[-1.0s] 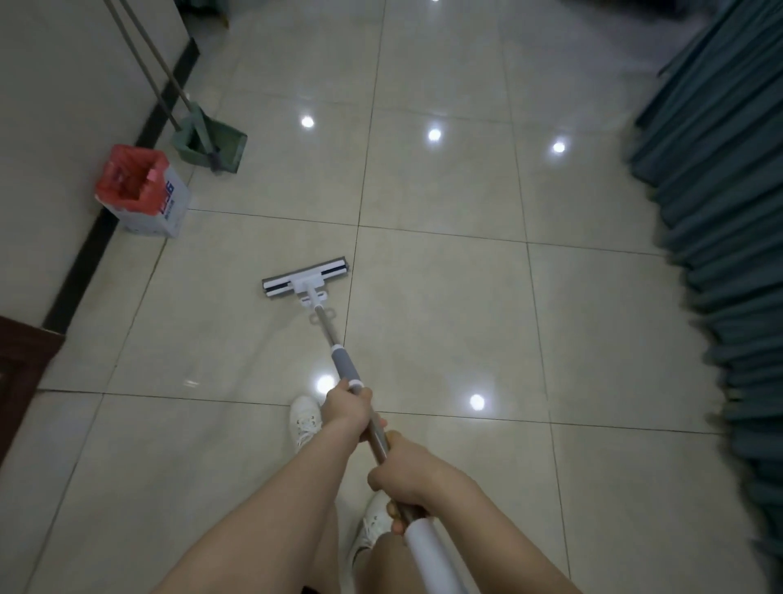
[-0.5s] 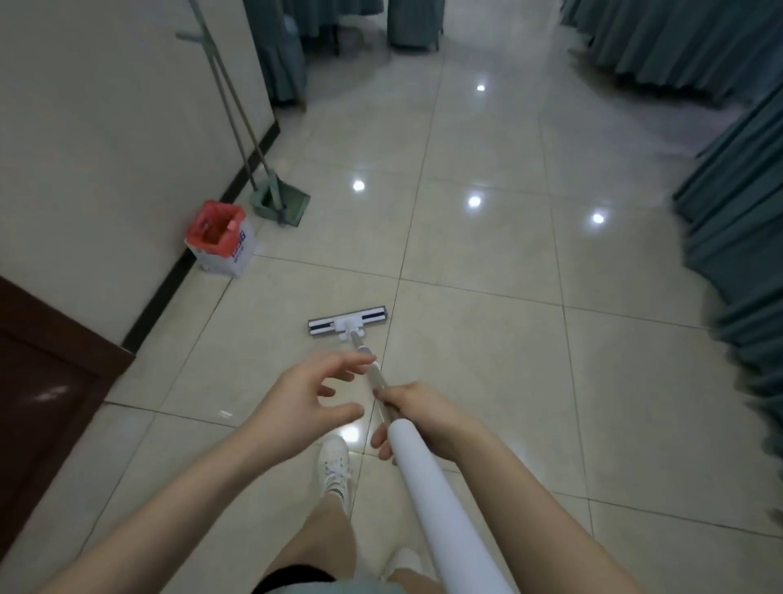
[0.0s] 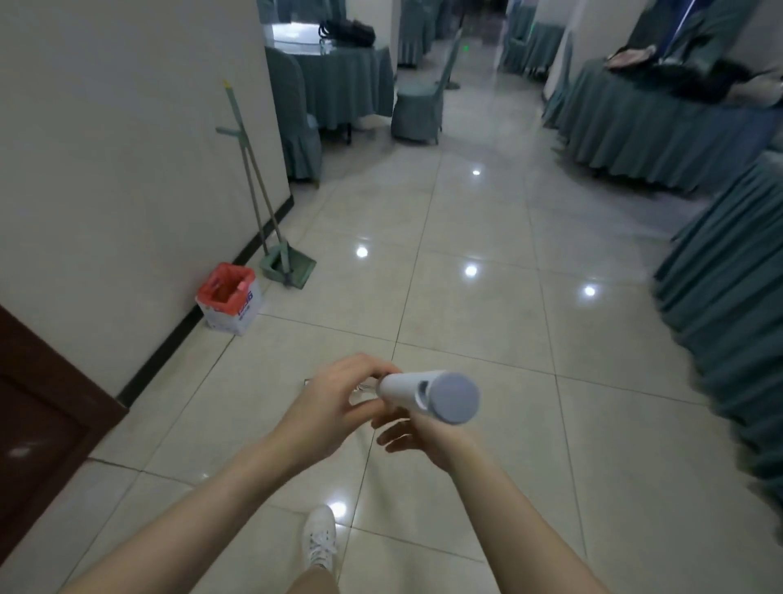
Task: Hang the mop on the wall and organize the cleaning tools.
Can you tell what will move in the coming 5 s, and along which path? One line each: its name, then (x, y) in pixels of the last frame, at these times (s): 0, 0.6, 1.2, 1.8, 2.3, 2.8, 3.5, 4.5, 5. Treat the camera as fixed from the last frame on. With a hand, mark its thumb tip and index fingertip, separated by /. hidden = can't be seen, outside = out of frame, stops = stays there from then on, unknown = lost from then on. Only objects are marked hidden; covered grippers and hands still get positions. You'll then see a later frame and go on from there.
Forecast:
white and gray sponge mop: (394, 389) (344, 259) (318, 196) (223, 157) (120, 152) (6, 146) (193, 67) stops
green broom and dustpan set: (279, 239) (279, 239) (279, 239) (279, 239) (279, 239) (279, 239) (279, 239) (234, 124) (237, 125)
left hand: (395, 403)/(399, 379) (354, 188)/(355, 172) (318, 116)/(308, 91) (180, 93)/(147, 59) unknown
right hand: (383, 396)/(371, 399) (343, 238)/(351, 208) (316, 138)/(303, 147) (189, 130)/(178, 119) unknown

